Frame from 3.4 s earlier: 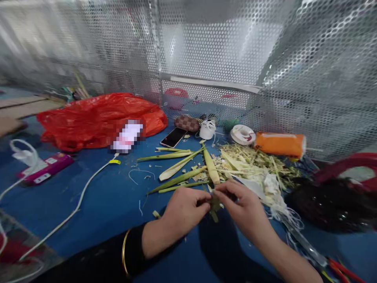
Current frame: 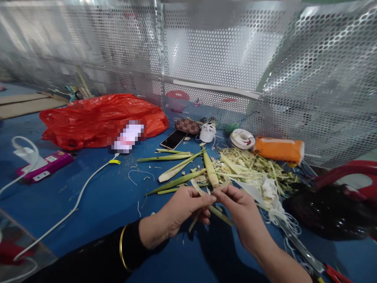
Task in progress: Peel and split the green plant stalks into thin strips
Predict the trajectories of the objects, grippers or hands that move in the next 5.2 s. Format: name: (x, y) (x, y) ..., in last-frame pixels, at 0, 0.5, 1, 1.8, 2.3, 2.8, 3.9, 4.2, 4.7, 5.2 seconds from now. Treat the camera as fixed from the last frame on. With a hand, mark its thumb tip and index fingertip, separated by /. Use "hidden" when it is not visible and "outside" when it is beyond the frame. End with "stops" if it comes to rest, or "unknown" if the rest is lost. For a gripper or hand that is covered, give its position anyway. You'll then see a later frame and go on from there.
pale green woven leaf strips: (210, 200) (212, 204) (211, 212) (214, 219) (206, 195) (207, 194) (213, 205) (213, 207) (214, 216) (215, 220)
left hand: (219, 197)/(211, 207) (220, 211)/(212, 217) (216, 213)/(209, 220) (214, 225)/(211, 232) (214, 198)/(211, 197) (212, 191)/(206, 194) (217, 208)/(214, 211) (218, 212)/(215, 215) (218, 224)/(218, 226) (224, 221)/(217, 232)
right hand: (214, 190)/(214, 198) (213, 192)/(215, 201) (211, 199)/(209, 200) (210, 199)/(210, 207) (210, 199)/(214, 210) (217, 198)/(224, 213) (214, 193)/(219, 204) (213, 194)/(218, 205) (211, 198)/(209, 202) (213, 195)/(214, 204)

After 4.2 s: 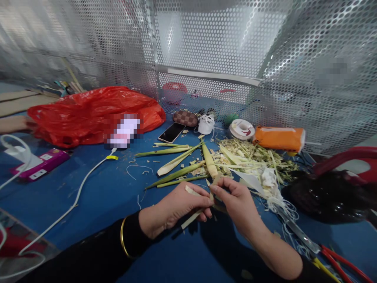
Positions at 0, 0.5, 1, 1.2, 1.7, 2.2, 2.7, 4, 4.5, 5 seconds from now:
pale green woven leaf strips: (212, 197) (213, 206) (214, 210) (212, 200) (206, 181) (204, 181) (205, 180) (207, 187) (209, 194) (210, 200)
left hand: (216, 202)/(214, 205) (217, 214)/(217, 216) (222, 211)/(217, 221) (218, 192)/(216, 204) (212, 184)/(218, 180) (209, 183)/(213, 178) (207, 182)/(212, 185) (209, 179)/(212, 188) (216, 196)/(214, 196) (216, 200)/(212, 208)
right hand: (212, 185)/(217, 196) (210, 189)/(208, 193) (212, 187)/(212, 195) (221, 181)/(217, 181) (202, 192)/(197, 195) (203, 194)/(203, 207) (218, 176)/(219, 176) (216, 177)/(215, 185) (215, 180)/(216, 187) (215, 181)/(212, 179)

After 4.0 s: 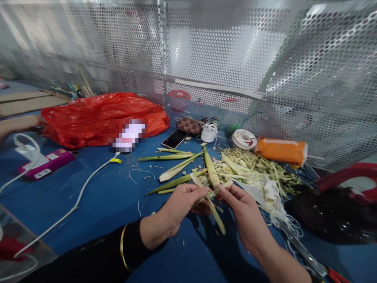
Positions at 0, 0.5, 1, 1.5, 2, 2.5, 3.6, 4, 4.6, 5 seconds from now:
pale green woven leaf strips: (210, 196) (212, 203) (213, 210) (213, 211) (209, 195) (207, 192) (214, 200) (218, 202) (205, 184) (190, 174)
left hand: (212, 188)/(215, 197) (219, 206)/(217, 206) (218, 210)/(214, 219) (215, 219)/(209, 228) (211, 188)/(211, 201) (211, 191)/(210, 196) (218, 199)/(222, 195) (214, 201)/(220, 196) (203, 184)/(206, 177) (193, 174)/(193, 169)
right hand: (220, 186)/(218, 194) (218, 190)/(218, 197) (218, 191)/(215, 188) (216, 198)/(215, 206) (232, 183)/(227, 180) (210, 197)/(211, 207) (218, 210)/(212, 210) (224, 207)/(220, 212) (243, 196)/(231, 191) (198, 177)/(199, 183)

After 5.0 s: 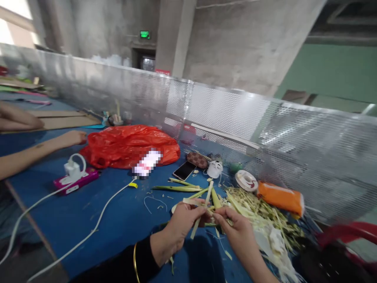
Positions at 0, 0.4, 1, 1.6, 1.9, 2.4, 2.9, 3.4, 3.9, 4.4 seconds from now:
pale green woven leaf strips: (207, 208) (211, 215) (214, 219) (212, 213) (208, 213) (210, 236) (209, 214) (207, 212) (211, 221) (215, 219)
left hand: (212, 208)/(210, 204) (212, 217)/(211, 215) (217, 223)/(218, 218) (216, 211)/(220, 211) (214, 213)/(218, 213) (222, 237)/(224, 241) (210, 212)/(215, 209) (213, 210)/(214, 212) (214, 218)/(215, 215) (216, 218)/(219, 221)
right hand: (216, 212)/(215, 219) (218, 212)/(216, 211) (224, 214)/(222, 216) (217, 222)/(209, 221) (212, 225)/(205, 223) (211, 222)/(206, 225) (219, 222)/(212, 222) (217, 225)/(209, 222) (214, 223)/(210, 226) (216, 214)/(221, 227)

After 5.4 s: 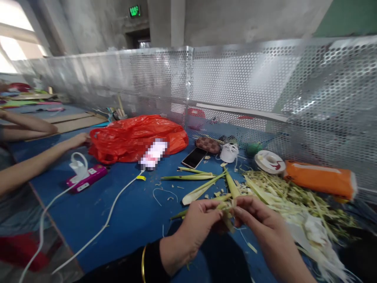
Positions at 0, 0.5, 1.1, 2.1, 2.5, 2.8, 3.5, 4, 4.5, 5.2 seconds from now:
pale green woven leaf strips: (227, 211) (229, 212) (225, 214) (228, 212) (233, 231) (238, 238) (232, 228) (229, 216) (219, 213) (220, 209)
left hand: (232, 210)/(235, 210) (231, 214)/(229, 211) (232, 215)/(235, 213) (229, 217)/(235, 219) (227, 233)/(239, 239) (233, 246)/(240, 254) (237, 229)/(236, 237) (232, 215)/(230, 222) (225, 204)/(223, 211) (229, 207)/(227, 212)
right hand: (235, 207)/(234, 209) (233, 215)/(233, 203) (230, 213)/(229, 209) (229, 208)/(231, 207) (231, 213)/(234, 220) (234, 207)/(236, 215) (234, 201)/(232, 205) (237, 202)/(236, 207) (210, 222)/(207, 235) (215, 221)/(216, 237)

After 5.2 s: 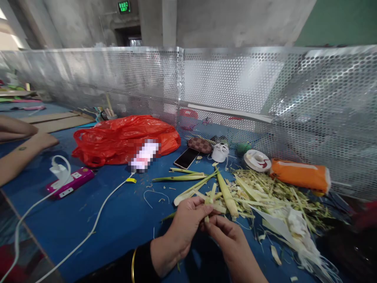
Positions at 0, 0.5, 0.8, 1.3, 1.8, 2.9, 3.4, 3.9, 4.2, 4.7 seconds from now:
pale green woven leaf strips: (210, 208) (211, 202) (211, 203) (208, 205) (217, 214) (222, 232) (224, 238) (215, 205) stops
left hand: (217, 206)/(216, 210) (215, 201)/(214, 201) (216, 205)/(214, 198) (210, 198)/(207, 194) (220, 210)/(214, 216) (226, 229)/(218, 241) (225, 240)/(219, 254) (216, 199)/(214, 210) (216, 204)/(213, 211) (213, 197)/(214, 208)
right hand: (204, 220)/(205, 235) (216, 205)/(217, 210) (216, 206)/(219, 217) (215, 208)/(218, 219) (219, 205)/(220, 213) (217, 213)/(221, 221) (217, 212)/(219, 219) (220, 207)/(220, 213) (218, 213)/(222, 225) (219, 205)/(219, 213)

